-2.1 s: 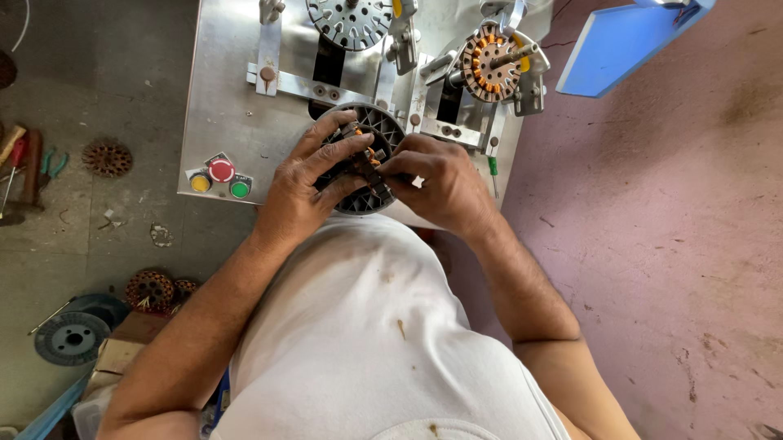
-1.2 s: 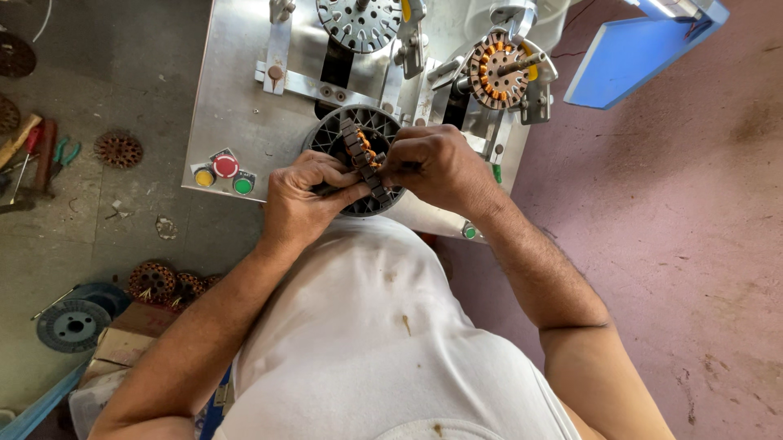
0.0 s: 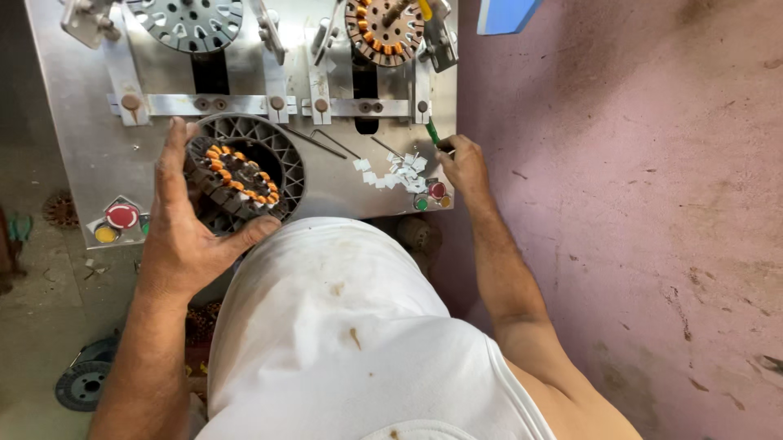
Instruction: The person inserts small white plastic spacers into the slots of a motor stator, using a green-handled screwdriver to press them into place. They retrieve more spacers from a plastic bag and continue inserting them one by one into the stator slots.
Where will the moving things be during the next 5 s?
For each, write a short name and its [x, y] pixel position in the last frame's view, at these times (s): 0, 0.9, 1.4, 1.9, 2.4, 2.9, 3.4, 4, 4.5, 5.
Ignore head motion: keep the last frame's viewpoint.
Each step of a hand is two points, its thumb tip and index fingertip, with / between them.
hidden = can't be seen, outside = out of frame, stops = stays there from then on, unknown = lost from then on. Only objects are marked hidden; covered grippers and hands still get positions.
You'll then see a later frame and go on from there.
dark motor stator with copper coils: [235, 181] [246, 165] [235, 173] [245, 177] [241, 175] [226, 160] [219, 166] [222, 171] [230, 170] [185, 210]
green-handled screwdriver: [437, 142] [362, 185] [243, 241] [283, 178] [263, 216] [214, 185] [166, 190] [194, 129] [194, 155] [311, 154]
left hand: [272, 227]/[172, 124] [266, 187]/[231, 119] [268, 192]/[233, 131] [268, 193]/[242, 139] [264, 192]/[240, 134] [283, 207]/[231, 165] [286, 208]/[236, 187] [285, 210]/[235, 192] [287, 211]/[238, 202] [230, 266]/[172, 239]
right hand: [437, 153]/[441, 144] [361, 179]/[380, 164] [287, 194]/[302, 194] [304, 175]/[328, 153] [298, 184]/[312, 178] [283, 164]/[299, 149] [268, 167]/[274, 153] [262, 152]/[274, 101] [270, 162]/[282, 130] [342, 191]/[345, 176]

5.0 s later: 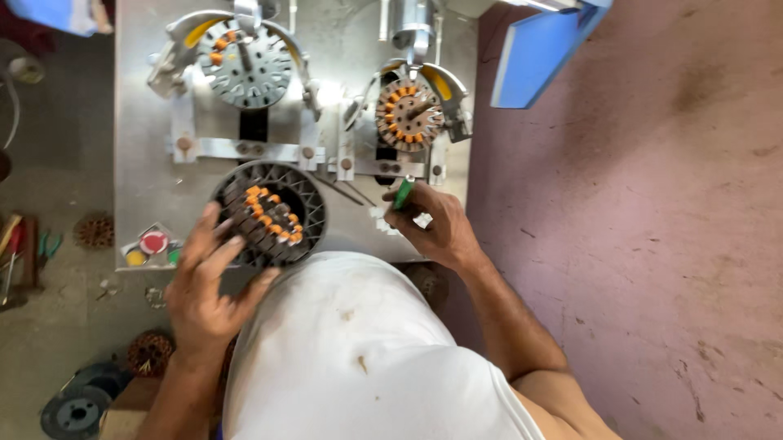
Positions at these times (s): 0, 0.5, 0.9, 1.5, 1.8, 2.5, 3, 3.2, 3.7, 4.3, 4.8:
dark motor stator with copper coils: [267, 220] [275, 202] [275, 184] [267, 200] [282, 180] [288, 166] stops
green-handled screwdriver: [401, 197] [462, 183] [470, 166] [461, 142] stops
left hand: [281, 271]/[237, 239] [266, 258]/[225, 243] [284, 261]/[259, 248] [289, 266]/[267, 257] [290, 255]/[273, 248] [288, 265]/[275, 258] [303, 265]/[287, 260] [305, 261]/[291, 257] [293, 250]/[279, 248] stops
right hand: [389, 216]/[393, 202] [448, 215]/[453, 201] [445, 219]/[453, 208] [413, 256]/[417, 243] [413, 244]/[414, 231] [391, 207]/[399, 195] [400, 202]/[397, 201] [393, 203]/[389, 199] [407, 203]/[407, 198] [400, 232]/[410, 222] [404, 226]/[408, 220]

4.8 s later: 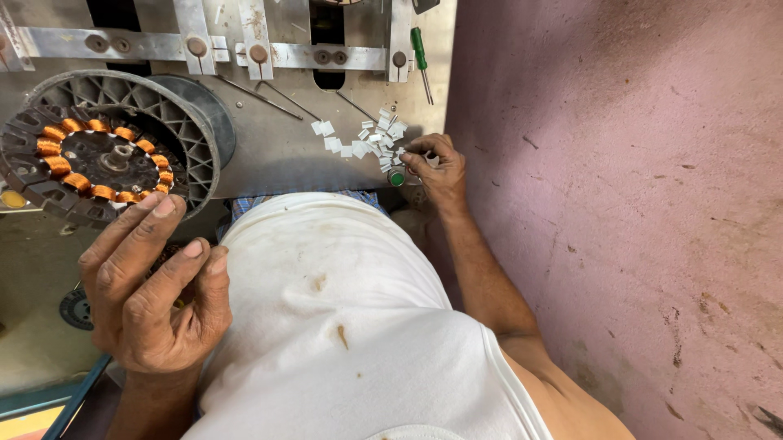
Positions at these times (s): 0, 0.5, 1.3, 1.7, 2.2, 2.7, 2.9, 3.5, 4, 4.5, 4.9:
left hand: [224, 243]/[196, 244] [226, 254]/[198, 256] [226, 249]/[199, 249] [245, 243]/[225, 240] [344, 184]/[353, 168] [344, 169]/[358, 158] [340, 166]/[345, 156] [336, 170]/[353, 160] [308, 173]/[314, 145] [321, 185]/[325, 161] [412, 180]/[421, 167]
right hand: [402, 156]/[407, 149] [411, 153]/[418, 143] [397, 152]/[407, 136] [371, 166]/[390, 146] [379, 161]/[371, 136] [381, 166]/[381, 147] [384, 172]/[388, 157] [382, 150]/[386, 133] [394, 198]/[400, 191] [383, 194]/[392, 190] [412, 192]/[421, 180]

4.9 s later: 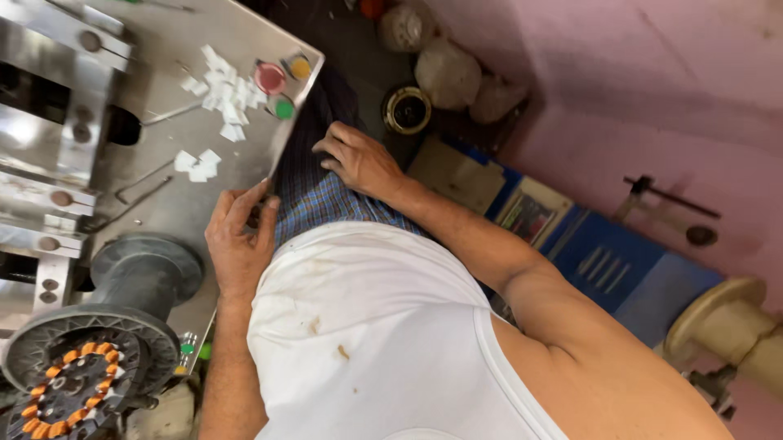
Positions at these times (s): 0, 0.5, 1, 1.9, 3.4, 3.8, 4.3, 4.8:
clear plastic bag of white spacers: [448, 73] [448, 73] [448, 73] outside [546, 32] [543, 22] [541, 13] [591, 110]
left hand: [278, 199]/[269, 182] [343, 153]/[341, 138] [367, 186]/[353, 163] [341, 199]/[321, 180] [445, 20]/[506, 39] [448, 25]/[508, 43] [441, 29]/[503, 41] [479, 90]/[533, 37]
right hand: [325, 168]/[320, 149] [368, 160]/[374, 143] [406, 104]/[417, 90] outside outside outside outside outside

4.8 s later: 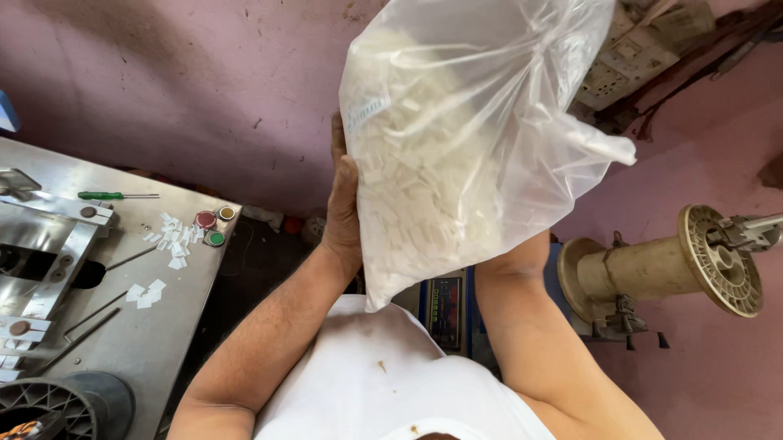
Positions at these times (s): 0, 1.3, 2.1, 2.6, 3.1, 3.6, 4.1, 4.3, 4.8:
clear plastic bag of white spacers: [459, 147] [447, 147] [453, 150] [458, 154] [457, 154] [456, 164] [454, 169] [454, 170] [422, 181]
left hand: [344, 169]/[396, 135] [416, 219]/[345, 127] [421, 220]/[353, 128] [420, 219]/[356, 131] [400, 199]/[356, 138] [402, 199]/[359, 140] [391, 191]/[364, 142] [389, 189]/[367, 144] [352, 197]/[334, 157]
right hand: [466, 68]/[460, 62] [468, 90]/[463, 84] [470, 96]/[465, 90] [478, 98]/[473, 92] [486, 107]/[480, 103] [492, 109]/[487, 105] [484, 115]/[478, 111] [484, 113]/[479, 110] [496, 105]/[490, 101]

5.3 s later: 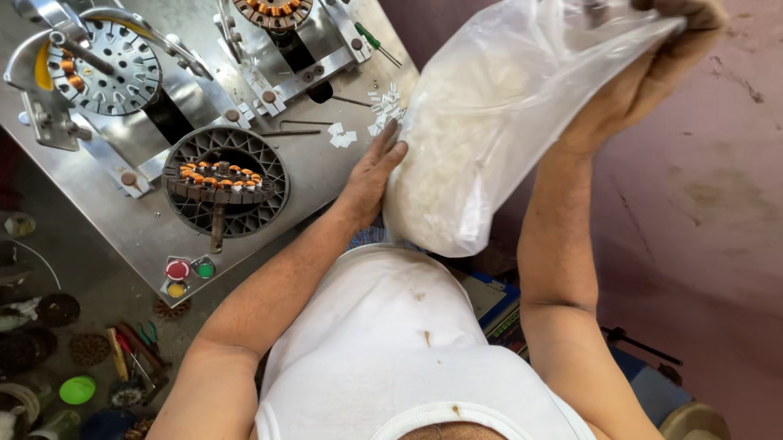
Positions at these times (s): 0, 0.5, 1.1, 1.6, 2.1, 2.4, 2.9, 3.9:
clear plastic bag of white spacers: [489, 122] [347, 180] [361, 193] [347, 183] [372, 157] [374, 139] [391, 120] [380, 118]
left hand: [406, 147]/[399, 124] [362, 205]/[338, 173] [389, 186]/[376, 189] [368, 159]/[353, 158] [355, 184]/[341, 162] [340, 180]/[325, 156] [346, 175]/[335, 145] [336, 175]/[327, 145]
right hand: [663, 35]/[658, 25] [411, 145]/[404, 143] [414, 242]/[402, 225] [406, 165]/[408, 164] [435, 96]/[433, 97] [442, 77]/[443, 74] [478, 44]/[470, 41] [451, 55]/[456, 54]

